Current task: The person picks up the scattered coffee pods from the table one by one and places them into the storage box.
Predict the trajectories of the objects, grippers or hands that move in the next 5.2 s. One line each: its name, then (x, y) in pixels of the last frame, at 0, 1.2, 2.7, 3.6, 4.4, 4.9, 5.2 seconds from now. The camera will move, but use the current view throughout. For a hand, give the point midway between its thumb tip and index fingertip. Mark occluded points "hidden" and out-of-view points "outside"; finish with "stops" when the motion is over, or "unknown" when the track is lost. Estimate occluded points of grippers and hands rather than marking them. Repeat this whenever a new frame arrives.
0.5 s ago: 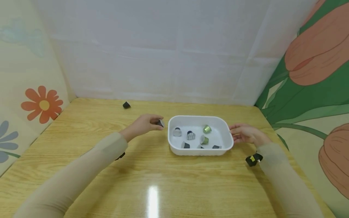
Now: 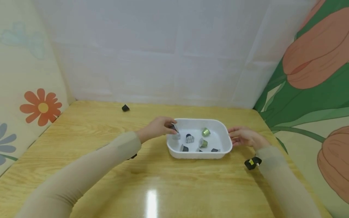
black coffee pod with silver lid: (174, 128) (174, 146) stops
green coffee pod: hidden hidden (155, 124) (154, 124) (154, 120) (158, 118) (163, 119)
left hand: (171, 128) (163, 128) (150, 122) (150, 123) (149, 119) (154, 118) (159, 120)

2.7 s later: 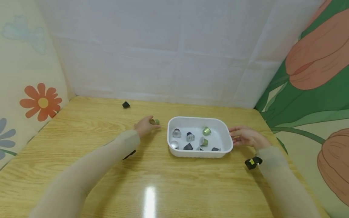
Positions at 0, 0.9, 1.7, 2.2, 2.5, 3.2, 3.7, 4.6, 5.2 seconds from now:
green coffee pod: (155, 122) (155, 122) (155, 118) (160, 116) (165, 117) (180, 121) (190, 122) (197, 123) (194, 132)
left hand: (150, 120) (151, 121) (150, 117) (155, 116) (160, 118) (175, 122) (185, 123) (192, 123) (192, 119)

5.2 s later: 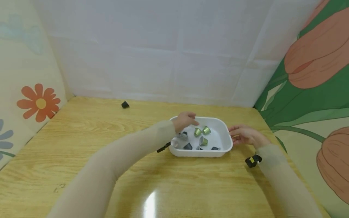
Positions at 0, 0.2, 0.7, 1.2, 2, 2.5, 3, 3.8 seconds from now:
left hand: (192, 119) (184, 117) (164, 113) (147, 108) (130, 105) (123, 103) stops

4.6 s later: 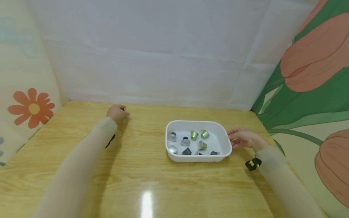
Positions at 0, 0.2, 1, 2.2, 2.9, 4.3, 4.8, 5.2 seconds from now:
black coffee pod with silver lid: (124, 110) (124, 110) (127, 115) (137, 122) (146, 126) (182, 131) (191, 131) (197, 131)
left hand: (122, 110) (122, 110) (125, 115) (134, 121) (144, 125) (180, 131) (190, 131) (195, 130)

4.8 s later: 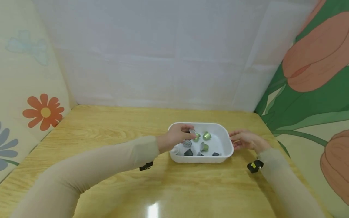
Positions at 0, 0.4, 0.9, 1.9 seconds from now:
black coffee pod with silver lid: (191, 132) (197, 131) (204, 133) (207, 136)
left hand: (190, 132) (195, 131) (203, 132) (207, 133)

